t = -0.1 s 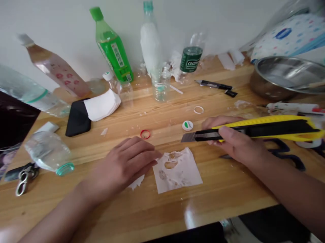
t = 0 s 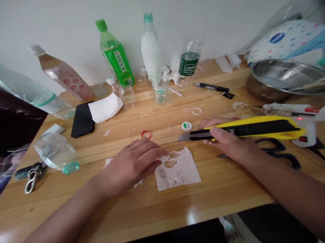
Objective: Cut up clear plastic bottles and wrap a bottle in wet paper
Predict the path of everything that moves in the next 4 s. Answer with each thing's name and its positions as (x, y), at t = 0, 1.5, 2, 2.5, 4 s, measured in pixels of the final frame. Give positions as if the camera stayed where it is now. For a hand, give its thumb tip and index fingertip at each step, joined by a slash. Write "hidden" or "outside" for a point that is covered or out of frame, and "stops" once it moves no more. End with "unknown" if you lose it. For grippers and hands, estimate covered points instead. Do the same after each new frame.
yellow and black utility knife: (245, 130) (235, 125) (234, 124) (248, 128) (242, 166)
left hand: (157, 161)/(165, 156) (165, 165)/(176, 156) (159, 162)/(173, 152) (126, 238)/(139, 232) (47, 233)/(72, 205)
right hand: (210, 128)/(203, 138) (204, 123)/(203, 136) (203, 123)/(203, 136) (211, 121)/(203, 115) (263, 162)/(221, 147)

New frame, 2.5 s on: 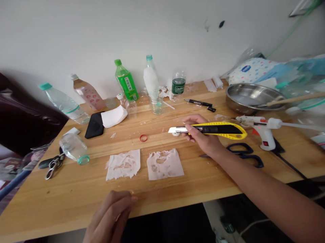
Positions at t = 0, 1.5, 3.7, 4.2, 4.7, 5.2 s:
yellow and black utility knife: (210, 130) (203, 148) (184, 189) (202, 108) (198, 110) (202, 114)
left hand: (122, 208)/(132, 202) (69, 197)/(83, 186) (91, 190)/(98, 183) (92, 192)/(99, 185) (93, 194)/(101, 185) (94, 194)/(100, 185)
right hand: (186, 125)/(183, 121) (204, 145)/(190, 141) (173, 163)/(187, 150) (191, 97)/(193, 96) (181, 104)/(181, 101) (180, 109)/(179, 106)

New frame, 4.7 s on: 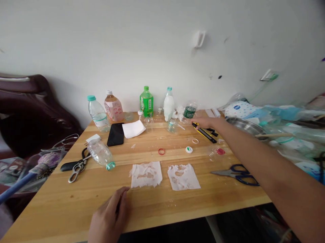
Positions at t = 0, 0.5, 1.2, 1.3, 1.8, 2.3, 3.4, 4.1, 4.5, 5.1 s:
small clear bottle with teal neck ring: (101, 154) (101, 154) (101, 154) (101, 154) (101, 154) (101, 154) (101, 154) (94, 139) (102, 136) (118, 153)
left hand: (125, 198)/(127, 191) (125, 198)/(127, 191) (126, 195)/(129, 191) (123, 194)/(126, 190) (97, 195)/(102, 185) (96, 187)/(103, 188) (97, 158)/(111, 149) (100, 138)/(93, 130) (111, 144)/(102, 133) (113, 160)/(114, 143)
right hand: (192, 125)/(191, 124) (189, 129)/(188, 127) (200, 132)/(196, 134) (196, 160)/(192, 164) (222, 175)/(215, 170) (216, 177)/(210, 172) (213, 181)/(209, 175) stops

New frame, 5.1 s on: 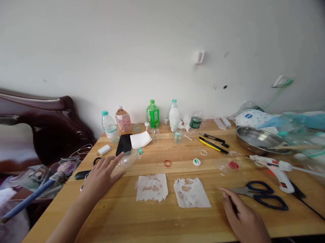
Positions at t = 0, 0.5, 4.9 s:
small clear bottle with teal neck ring: (126, 162) (129, 147) (131, 162)
clear water bottle with teal cap and white label: (110, 127) (110, 127) outside
left hand: (122, 169)/(123, 152) (131, 149)/(125, 139) outside/(135, 241)
right hand: (225, 197)/(220, 190) (225, 196)/(219, 189) (261, 191)/(252, 190)

